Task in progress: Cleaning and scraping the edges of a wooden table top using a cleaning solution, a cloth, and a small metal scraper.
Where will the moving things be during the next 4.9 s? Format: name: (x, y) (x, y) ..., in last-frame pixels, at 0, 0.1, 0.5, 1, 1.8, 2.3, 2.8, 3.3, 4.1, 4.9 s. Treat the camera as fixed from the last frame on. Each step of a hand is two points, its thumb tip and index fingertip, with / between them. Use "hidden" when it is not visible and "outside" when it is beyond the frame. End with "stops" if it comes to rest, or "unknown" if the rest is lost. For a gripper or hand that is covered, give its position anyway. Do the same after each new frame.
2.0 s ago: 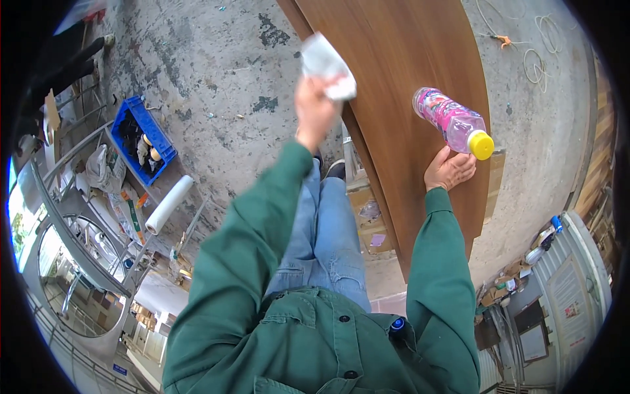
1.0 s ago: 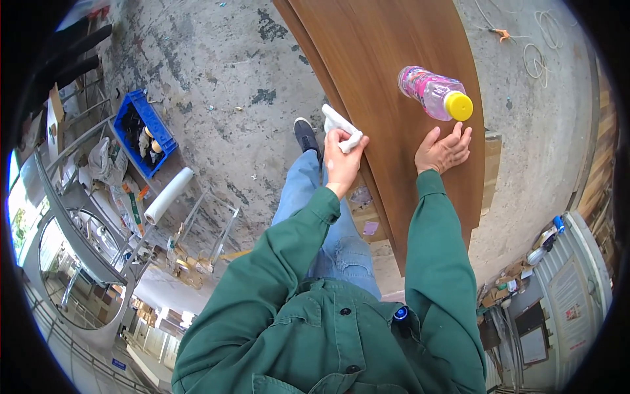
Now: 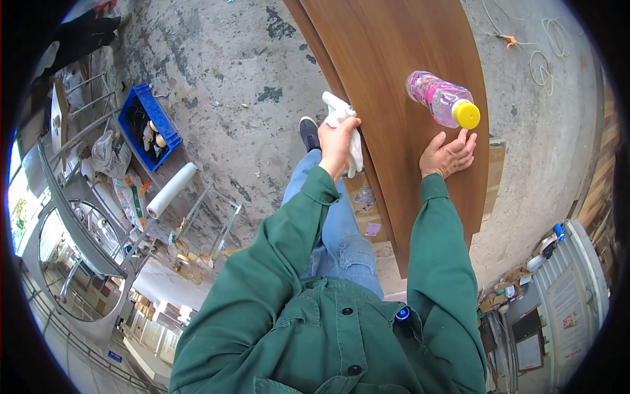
small white wiping cloth: (343, 123) (328, 104) (327, 79) (343, 112) (311, 66) (346, 159) (334, 105) (335, 141) (218, 183) (205, 192)
left hand: (354, 117)/(349, 110) (343, 103)/(339, 97) (341, 85)/(336, 80) (355, 118)/(352, 111) (328, 55)/(317, 53) (374, 182)/(364, 176) (346, 129)/(352, 117) (362, 162)/(363, 151) (213, 191)/(213, 187) (201, 199)/(202, 197)
right hand: (440, 132)/(466, 127) (438, 130)/(461, 125) (442, 130)/(463, 126) (446, 131)/(466, 127) (435, 131)/(463, 126) (435, 130)/(462, 126) (436, 131)/(464, 127) (438, 125)/(456, 121) (387, 148)/(420, 144) (331, 83)/(374, 82)

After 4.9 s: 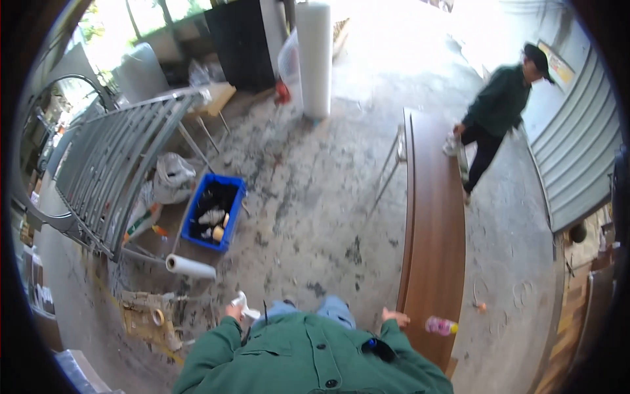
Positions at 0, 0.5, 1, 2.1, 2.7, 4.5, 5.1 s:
small white wiping cloth: (244, 306) (295, 251) (250, 239) (308, 198) (278, 179) (219, 118) (184, 87)
large stained white rag: (198, 96) (198, 96) (198, 96) (198, 96) (198, 96) (198, 96) (189, 81)
left hand: (237, 307)/(237, 306) (284, 250)/(283, 250) (248, 229)/(249, 232) (300, 191)/(299, 193) (270, 177)/(271, 180) (212, 114)/(202, 118) (177, 85)/(174, 89)
right hand: (382, 308)/(401, 316) (377, 286)/(400, 292) (392, 286)/(405, 293) (383, 258)/(398, 265) (373, 222)/(375, 224) (302, 123)/(303, 124) (267, 80)/(268, 82)

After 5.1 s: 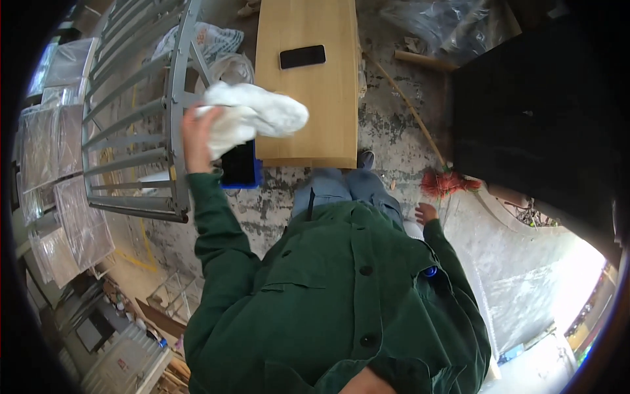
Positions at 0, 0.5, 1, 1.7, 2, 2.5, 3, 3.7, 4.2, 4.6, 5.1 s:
small white wiping cloth: (228, 130) (262, 142) (278, 185) (293, 221) (293, 240) (279, 271) (270, 291) (213, 304) (196, 323) (185, 326) (177, 319)
large stained white rag: (266, 108) (280, 100) (302, 109) (306, 125) (306, 125) (306, 125) hidden hidden hidden hidden hidden
small metal scraper blade: hidden hidden hidden hidden hidden hidden hidden hidden (133, 278) (145, 296) (149, 305)
left hand: (218, 111)/(211, 106) (263, 127)/(253, 109) (323, 156)/(322, 144) (289, 217)/(287, 213) (279, 237)/(281, 240) (339, 289)/(339, 288) (265, 294)/(264, 294) (210, 309)/(212, 306) (192, 325)/(196, 327) (179, 317)/(180, 325) (176, 313)/(176, 322)
right hand: (418, 204)/(416, 203) (396, 188)/(394, 190) (382, 185)/(383, 186) (384, 130)/(381, 130) (272, 125)/(269, 121) (157, 171)/(158, 157) (169, 129)/(174, 125) (116, 256)/(118, 255) (133, 277)/(134, 277) (145, 296)/(145, 295) (148, 304)/(148, 306)

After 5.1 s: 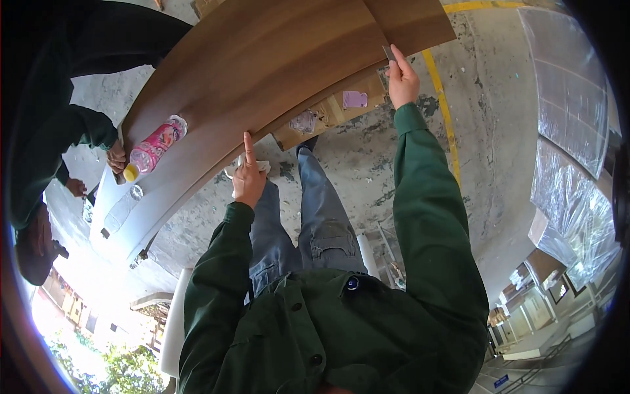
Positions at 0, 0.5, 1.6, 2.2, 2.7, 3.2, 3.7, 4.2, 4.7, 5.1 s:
small white wiping cloth: (246, 167) (247, 171) (288, 74) (371, 50) (238, 124) (240, 124) (238, 133) stops
small metal scraper blade: (389, 53) (359, 65) (387, 121) (409, 133) (390, 57) (379, 59) (380, 54) (354, 66) (348, 68) (336, 72)
left hand: (260, 168)/(243, 135) (253, 175)/(240, 142) (275, 120)/(287, 96) (389, 58)/(386, 52) (247, 144)/(243, 144) (249, 143)/(246, 142) (245, 151)/(242, 142) stops
right hand: (392, 62)/(393, 47) (364, 75)/(366, 58) (386, 131)/(390, 116) (408, 141)/(413, 129) (392, 67)/(395, 52) (384, 71)/(384, 55) (384, 65)/(384, 49) (365, 79)/(360, 61) (363, 77)/(359, 60) (350, 87)/(341, 69)

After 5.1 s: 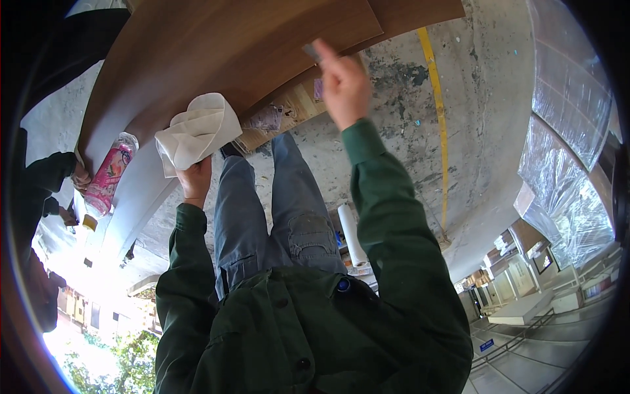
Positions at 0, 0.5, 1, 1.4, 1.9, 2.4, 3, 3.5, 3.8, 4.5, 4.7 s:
small white wiping cloth: (198, 132) (202, 129) (202, 122) (201, 122) (203, 123) (164, 166) (148, 187) (149, 185) (148, 186) (149, 188) (139, 200)
small metal scraper blade: (312, 52) (284, 73) (369, 33) (337, 45) (255, 91) (233, 111) (228, 113) (207, 134) (223, 119) (183, 161) (214, 131)
left hand: (208, 149)/(202, 142) (212, 146)/(205, 141) (214, 144)/(208, 144) (211, 145)/(205, 145) (213, 144)/(207, 145) (176, 181)/(171, 183) (161, 199)/(155, 204) (162, 198)/(157, 202) (161, 197)/(156, 202) (161, 200)/(156, 203) (152, 211)/(148, 213)
right hand: (329, 70)/(318, 48) (305, 87)/(291, 68) (376, 48)/(375, 29) (351, 60)/(343, 41) (277, 104)/(258, 84) (254, 120)/(238, 104) (251, 120)/(231, 106) (226, 141)/(207, 129) (240, 130)/(223, 113) (201, 166)/(181, 158) (229, 139)/(212, 126)

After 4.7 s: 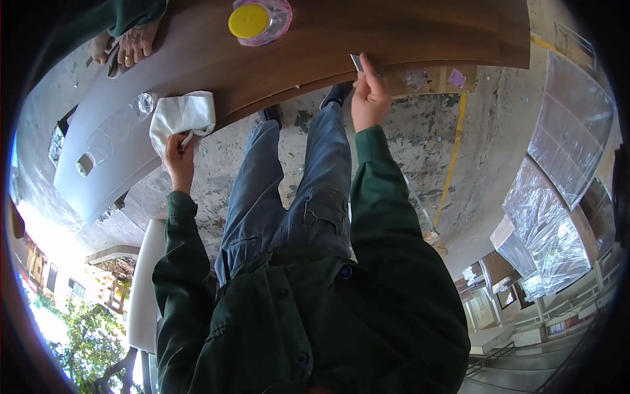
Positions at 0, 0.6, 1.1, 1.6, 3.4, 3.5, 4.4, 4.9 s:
small white wiping cloth: (182, 118) (173, 126) (172, 127) (176, 124) (300, 36) (280, 53) (448, 36) (202, 111)
small metal scraper blade: (357, 63) (305, 72) (299, 78) (301, 77) hidden hidden (405, 165) (397, 110)
left hand: (194, 138)/(188, 140) (184, 144)/(179, 145) (184, 144)/(178, 147) (188, 142)/(181, 145) (305, 44)/(306, 42) (283, 77)/(287, 68) (455, 60)/(461, 58) (214, 127)/(218, 116)
right hand: (365, 78)/(363, 57) (315, 86)/(311, 67) (310, 92)/(303, 70) (310, 92)/(307, 72) (376, 159)/(375, 152) (384, 166)/(383, 161) (403, 170)/(402, 170) (394, 120)/(395, 116)

